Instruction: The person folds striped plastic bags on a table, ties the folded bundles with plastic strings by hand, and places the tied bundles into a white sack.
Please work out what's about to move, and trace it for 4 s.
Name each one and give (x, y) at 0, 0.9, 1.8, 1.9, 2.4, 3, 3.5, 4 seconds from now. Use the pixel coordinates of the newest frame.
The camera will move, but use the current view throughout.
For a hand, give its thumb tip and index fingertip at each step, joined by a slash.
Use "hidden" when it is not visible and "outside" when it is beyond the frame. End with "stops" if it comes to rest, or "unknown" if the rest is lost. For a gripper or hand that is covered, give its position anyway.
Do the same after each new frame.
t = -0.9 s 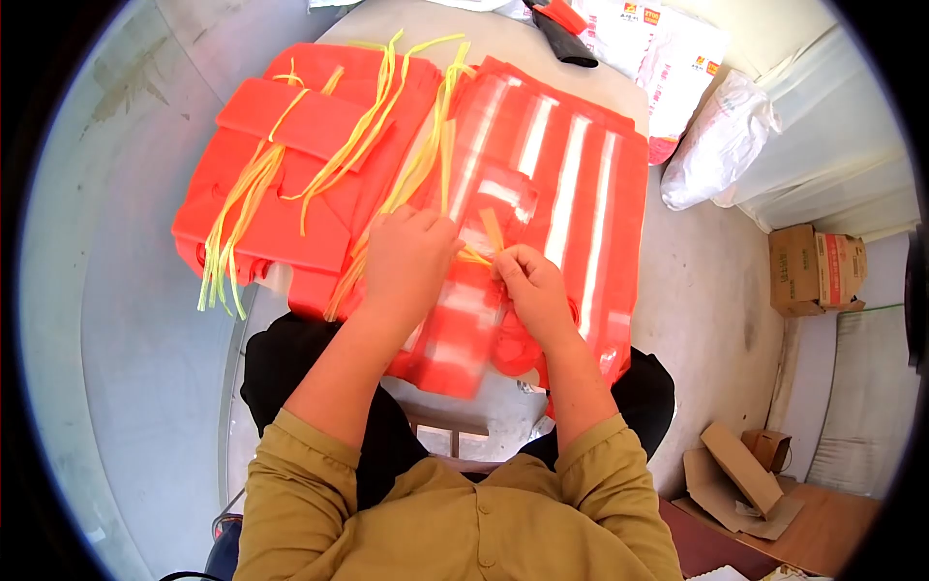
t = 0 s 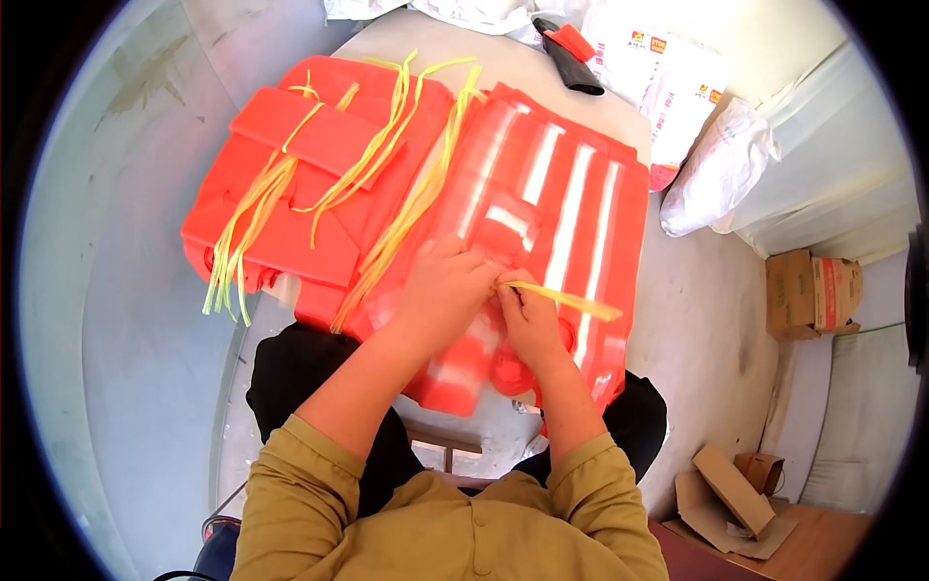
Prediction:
folded bundle of red-and-white striped bags: (482, 308) (482, 309) (482, 310) (483, 308) (461, 303) (586, 277) (576, 364) (734, 460)
yellow plastic string: (525, 288) (495, 281) (497, 292) (498, 292) (469, 300) (583, 284) (583, 343) (749, 442)
left hand: (485, 288)/(495, 273) (486, 292)/(484, 287) (472, 260)/(474, 246) (475, 271)/(476, 251) (459, 288)/(457, 271) (551, 332)/(540, 264) (527, 370)/(544, 314) (519, 377)/(546, 332)
right hand: (500, 286)/(498, 285) (509, 287)/(504, 276) (521, 319)/(517, 301) (527, 317)/(526, 288) (509, 312)/(530, 254) (539, 371)/(559, 334) (575, 429)/(572, 389) (716, 494)/(732, 467)

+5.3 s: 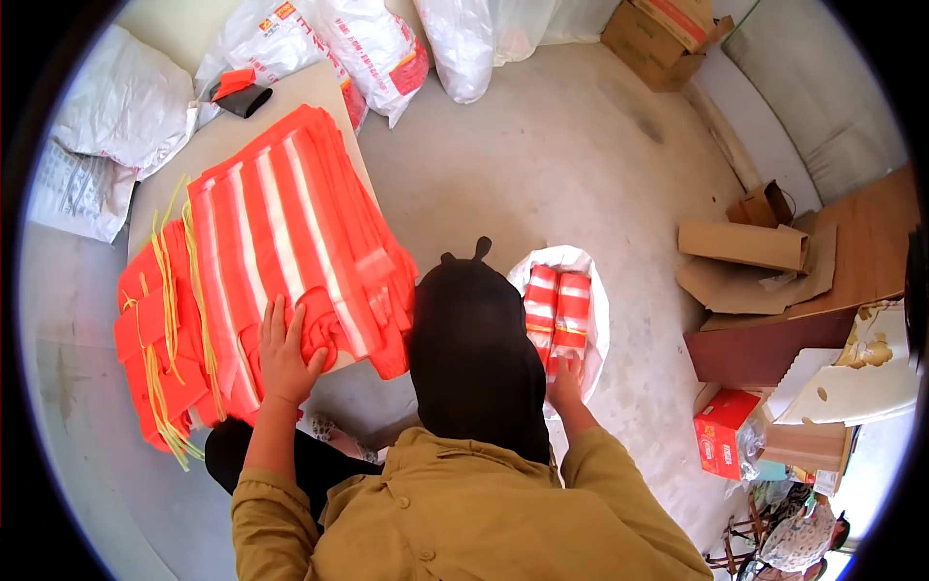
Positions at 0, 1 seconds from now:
right hand: (546, 380)/(557, 350) (556, 321)/(565, 290)

